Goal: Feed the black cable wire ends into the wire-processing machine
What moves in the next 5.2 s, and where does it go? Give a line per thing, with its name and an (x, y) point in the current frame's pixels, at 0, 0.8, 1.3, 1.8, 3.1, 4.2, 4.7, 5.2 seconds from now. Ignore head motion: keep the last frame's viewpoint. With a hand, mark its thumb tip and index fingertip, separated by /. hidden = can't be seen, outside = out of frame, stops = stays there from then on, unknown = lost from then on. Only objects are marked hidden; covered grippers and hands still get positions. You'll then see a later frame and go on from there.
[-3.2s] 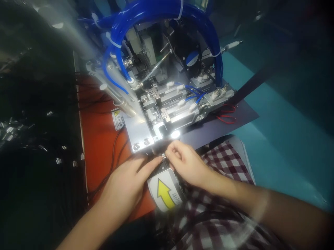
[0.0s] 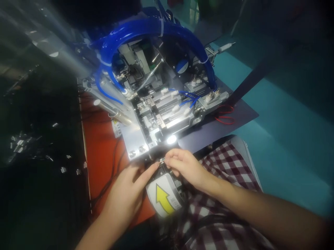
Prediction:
thin black cable: (160, 162) (138, 177) (138, 176) (134, 175) (129, 161) (130, 159) (126, 164) (121, 172)
left hand: (141, 178)/(155, 166) (109, 202)/(128, 183) (110, 196)/(130, 180) (111, 197)/(128, 185) (110, 177)/(123, 172) (117, 174)/(127, 169) (124, 194)/(128, 175) outside
right hand: (165, 161)/(168, 164) (164, 163)/(168, 167) (171, 174)/(155, 170) (162, 175)/(150, 172) unknown

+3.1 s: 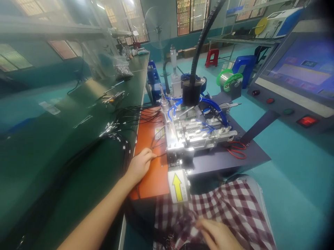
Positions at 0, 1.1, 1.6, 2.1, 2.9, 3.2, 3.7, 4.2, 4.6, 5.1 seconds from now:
thin black cable: hidden (177, 237) (192, 226) (196, 211) (187, 197) (184, 194) (183, 193) (184, 195) (184, 194) (186, 197)
left hand: (151, 157)/(157, 159) (155, 158)/(158, 158) (160, 166)/(162, 159) (191, 220)/(199, 216) (191, 199)/(189, 201) (185, 194)/(185, 194) (185, 195)/(184, 200) (185, 196)/(184, 196) stops

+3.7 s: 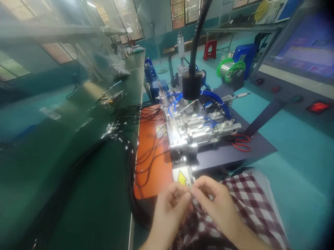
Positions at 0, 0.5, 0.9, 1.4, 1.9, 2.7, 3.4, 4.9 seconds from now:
thin black cable: (190, 190) (190, 193) (191, 191) (193, 195) (192, 193) (194, 197) (196, 211) (189, 195)
left hand: (192, 193)/(191, 197) (192, 193)/(191, 193) (194, 193)/(193, 193) (194, 194)/(193, 193) (190, 193)/(190, 193) (193, 199)/(191, 201) (202, 214)/(197, 217) (188, 195)/(186, 201)
right hand: (190, 188)/(193, 196) (193, 189)/(196, 198) (196, 191)/(195, 194) (199, 196)/(197, 199) (197, 191)/(197, 195) (197, 202)/(198, 198) (197, 205)/(197, 211) (200, 205)/(191, 195)

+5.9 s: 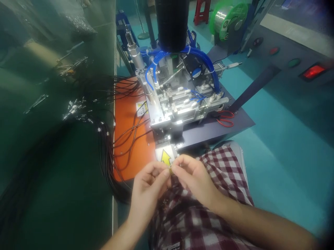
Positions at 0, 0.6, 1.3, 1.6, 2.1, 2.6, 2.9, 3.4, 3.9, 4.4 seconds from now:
thin black cable: (170, 169) (164, 142) (162, 137) (163, 138) (166, 142) (166, 146) (166, 149) (165, 148) (165, 143) (162, 137)
left hand: (169, 170)/(169, 174) (165, 139)/(163, 146) (163, 134)/(161, 141) (163, 136)/(162, 142) (166, 140)/(164, 145) (166, 143)/(166, 148) (165, 144)/(164, 151) (167, 146)/(164, 151) (167, 140)/(164, 144) (156, 143)/(160, 142)
right hand: (172, 167)/(175, 173) (166, 142)/(170, 149) (164, 135)/(167, 141) (165, 135)/(168, 142) (169, 140)/(169, 143) (168, 145)/(170, 150) (171, 147)/(172, 151) (172, 148)/(171, 150) (166, 142)/(169, 147) (171, 134)/(174, 138)

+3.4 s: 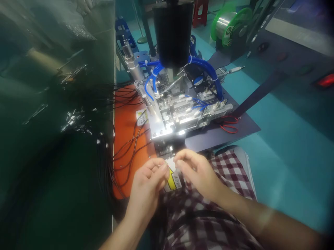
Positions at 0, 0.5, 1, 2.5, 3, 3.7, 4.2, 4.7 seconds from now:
thin black cable: (168, 165) (168, 159) (164, 150) (169, 149) stops
left hand: (169, 163)/(167, 169) (170, 157)/(166, 161) (158, 157)/(161, 155) (153, 156)/(166, 150) stops
right hand: (175, 164)/(174, 166) (168, 158)/(172, 164) (173, 146)/(176, 151) (176, 148)/(176, 149) (174, 146)/(174, 149) stops

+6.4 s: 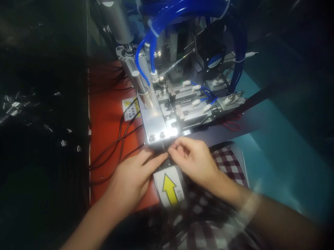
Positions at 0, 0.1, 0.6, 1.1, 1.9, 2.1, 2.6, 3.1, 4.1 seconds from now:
right hand: (172, 150)/(173, 155) (172, 150)/(174, 154) (173, 149)/(175, 152) (173, 147)/(175, 152) (175, 147)/(177, 156) (178, 149)/(172, 148) (175, 147)/(177, 155) stops

